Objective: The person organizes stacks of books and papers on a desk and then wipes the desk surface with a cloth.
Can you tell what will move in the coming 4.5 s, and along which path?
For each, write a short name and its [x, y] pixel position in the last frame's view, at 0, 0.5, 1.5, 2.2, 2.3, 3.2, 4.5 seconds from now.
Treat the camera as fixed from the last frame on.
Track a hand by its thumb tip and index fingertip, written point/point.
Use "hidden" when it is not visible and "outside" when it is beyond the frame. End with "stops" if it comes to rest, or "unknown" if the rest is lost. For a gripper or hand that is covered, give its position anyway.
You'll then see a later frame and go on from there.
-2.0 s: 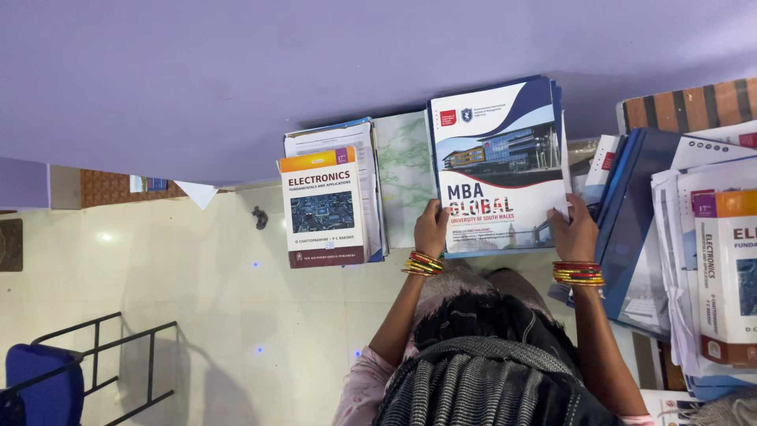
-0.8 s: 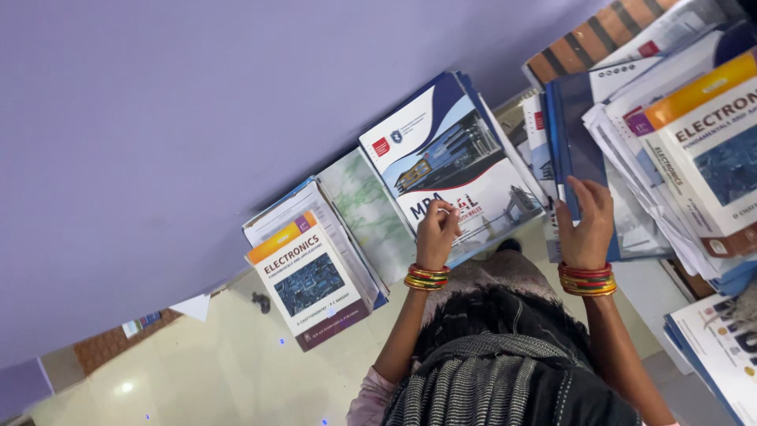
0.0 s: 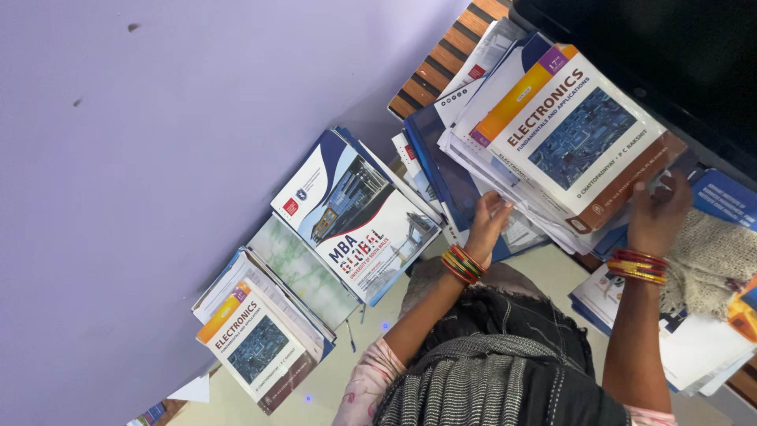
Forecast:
pair of Electronics textbooks: [578, 136] [564, 149] [470, 206] [349, 232] [352, 220] [355, 206] [331, 208]
left hand: [508, 205]/[501, 197] [537, 210]/[523, 192] [430, 241]/[431, 228] [319, 269]/[316, 247] [324, 255]/[317, 237] [345, 235]/[326, 234] [299, 260]/[301, 240]
right hand: [638, 191]/[674, 174] [633, 154]/[647, 151] [529, 246]/[526, 238] [388, 236]/[379, 231] [388, 231]/[382, 207] [381, 204]/[375, 187] [356, 269]/[333, 255]

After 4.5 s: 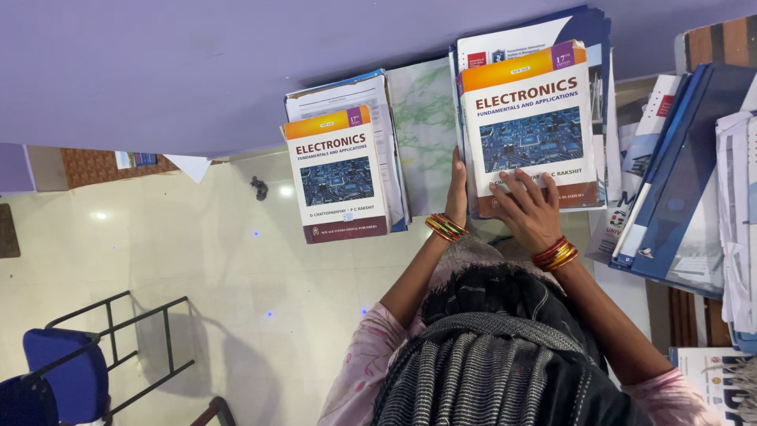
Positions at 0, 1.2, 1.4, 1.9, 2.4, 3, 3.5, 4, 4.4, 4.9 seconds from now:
pair of Electronics textbooks: [530, 134] [606, 200] stops
MBA Global brochure with loose white papers: [738, 225] [738, 225] outside outside outside outside outside [737, 239] [726, 229] [724, 244]
blue folder with brochures: [686, 178] [686, 178] [686, 178] [686, 178] [686, 178] [686, 178] [686, 178] [686, 178] [686, 178] outside
left hand: [459, 162]/[463, 140] [687, 251]/[695, 241] [695, 263]/[699, 244] [694, 253]/[692, 243] [711, 280]/[720, 261] outside [681, 229]/[668, 211] [645, 244]/[617, 199] [627, 236]/[623, 224] [635, 248]/[630, 233]
right hand: [496, 213]/[493, 185] outside outside outside outside outside outside outside outside outside

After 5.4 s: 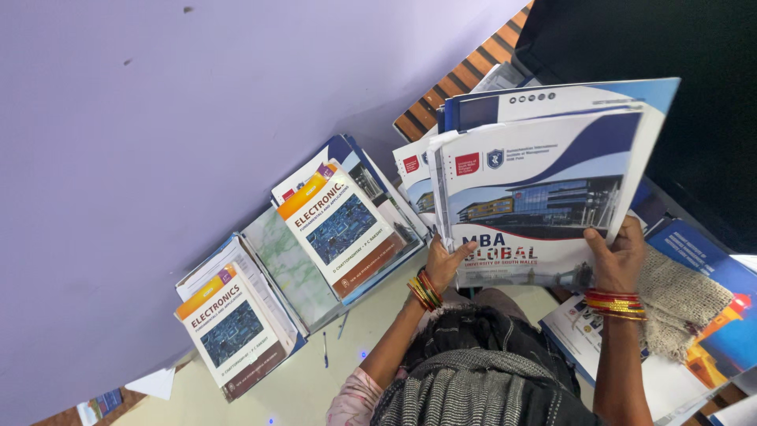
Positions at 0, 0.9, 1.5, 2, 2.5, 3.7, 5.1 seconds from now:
MBA Global brochure with loose white papers: [535, 201] [556, 232] outside outside outside outside outside
blue folder with brochures: [550, 102] [648, 170] outside outside outside outside outside
blue lighthouse MBA brochure stack: [668, 337] [668, 337] [668, 337] [668, 337] [668, 337] [668, 337] outside
beige woven cloth: [680, 302] [680, 302] [680, 302] [680, 302] [680, 302] [680, 302] [728, 421]
left hand: [474, 244]/[467, 232] [465, 257]/[464, 247] [524, 392]/[518, 369] outside outside outside [631, 381]/[621, 342]
right hand: [585, 230]/[600, 221] [570, 279]/[579, 272] outside outside outside outside outside

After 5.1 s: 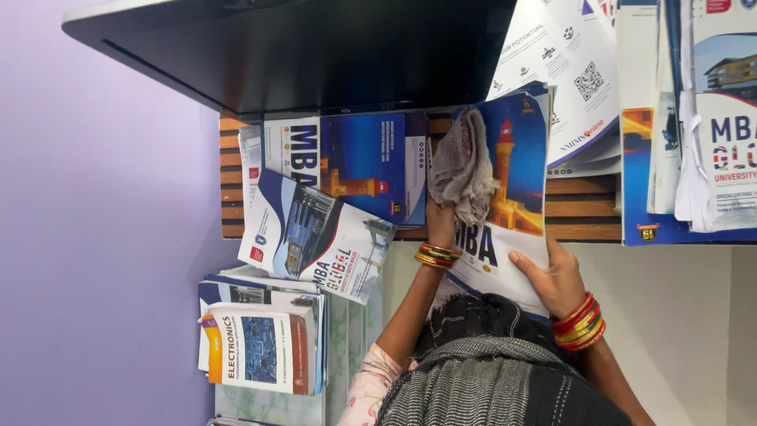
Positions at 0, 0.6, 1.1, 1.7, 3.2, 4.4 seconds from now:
blue lighthouse MBA brochure stack: [503, 207] [674, 136] [710, 128] [689, 129] stops
beige woven cloth: [461, 166] [590, 124] [666, 149] [453, 195] [402, 232] [402, 232]
white NMIMS booklet with brochures: [558, 71] [558, 71] [558, 71] [558, 71] [528, 86] [526, 118]
left hand: [457, 192]/[437, 175] [535, 154]/[538, 126] [616, 165]/[610, 132] [421, 198]/[418, 180] [474, 144]/[445, 132] [468, 186]/[443, 172]
right hand: [514, 256]/[524, 221] outside outside [537, 225]/[537, 193] [534, 146]/[548, 142] [524, 188]/[538, 182]

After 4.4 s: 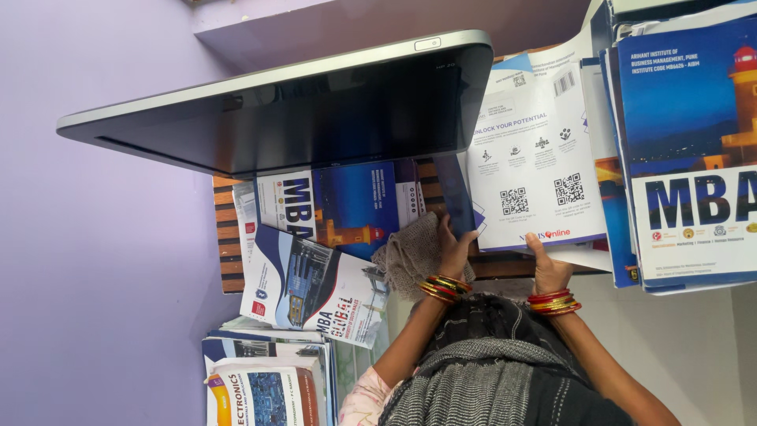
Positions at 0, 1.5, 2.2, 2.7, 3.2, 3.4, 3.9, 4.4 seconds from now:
white NMIMS booklet with brochures: [532, 160] [564, 328] [589, 392] [588, 419] outside outside outside [648, 370]
left hand: [475, 233]/[450, 214] [499, 337]/[476, 305] [544, 413]/[540, 388] outside outside/[544, 417] outside/[542, 425] outside [600, 422]/[594, 394]
right hand: [530, 238]/[544, 229] [560, 394]/[568, 373] outside outside/[637, 418] outside outside outside outside

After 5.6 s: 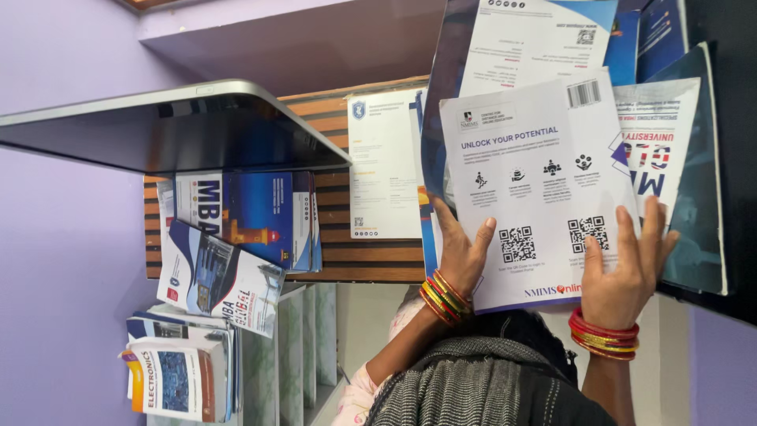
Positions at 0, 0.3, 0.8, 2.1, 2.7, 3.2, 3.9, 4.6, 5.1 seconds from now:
white NMIMS booklet with brochures: [542, 189] [559, 186] [584, 172] [584, 172] [584, 172] [584, 172] [584, 172] [584, 172] hidden
white and navy folder with crest: [387, 163] [387, 163] [387, 163] [422, 149] [444, 200] [435, 260] [503, 213] [604, 184] [604, 184]
left hand: [488, 221]/[423, 195] [498, 250]/[436, 208] [386, 265]/[353, 243] [366, 207]/[375, 211] [372, 254]/[377, 243] [362, 352]/[363, 328] [398, 367]/[398, 337] [479, 339]/[458, 280] [311, 329]/[298, 306]
right hand: [583, 239]/[618, 212] [524, 253]/[542, 223] [410, 368]/[395, 356] [436, 241]/[449, 232] [428, 275]/[444, 262] [440, 367]/[451, 346] [510, 397]/[526, 372] [606, 378]/[578, 388] [358, 323]/[359, 321]

